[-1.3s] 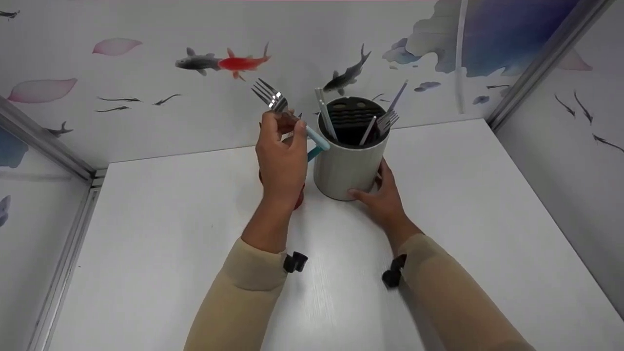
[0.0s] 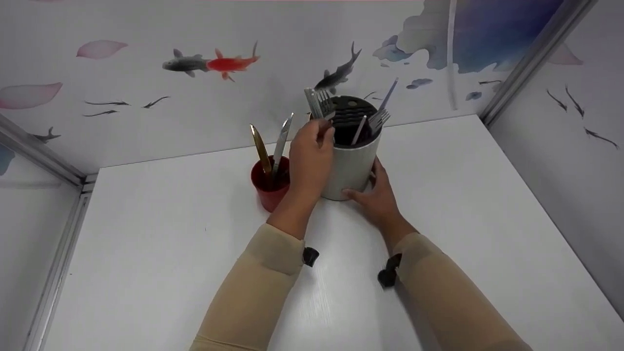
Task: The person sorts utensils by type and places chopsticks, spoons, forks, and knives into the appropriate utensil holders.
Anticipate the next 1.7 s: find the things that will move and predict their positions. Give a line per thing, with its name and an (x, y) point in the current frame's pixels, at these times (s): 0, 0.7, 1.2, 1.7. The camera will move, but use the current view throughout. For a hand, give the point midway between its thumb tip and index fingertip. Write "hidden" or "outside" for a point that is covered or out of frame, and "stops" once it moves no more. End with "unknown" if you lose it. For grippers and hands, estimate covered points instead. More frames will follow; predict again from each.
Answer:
left hand: (337, 130) (338, 139) (339, 138) (335, 144)

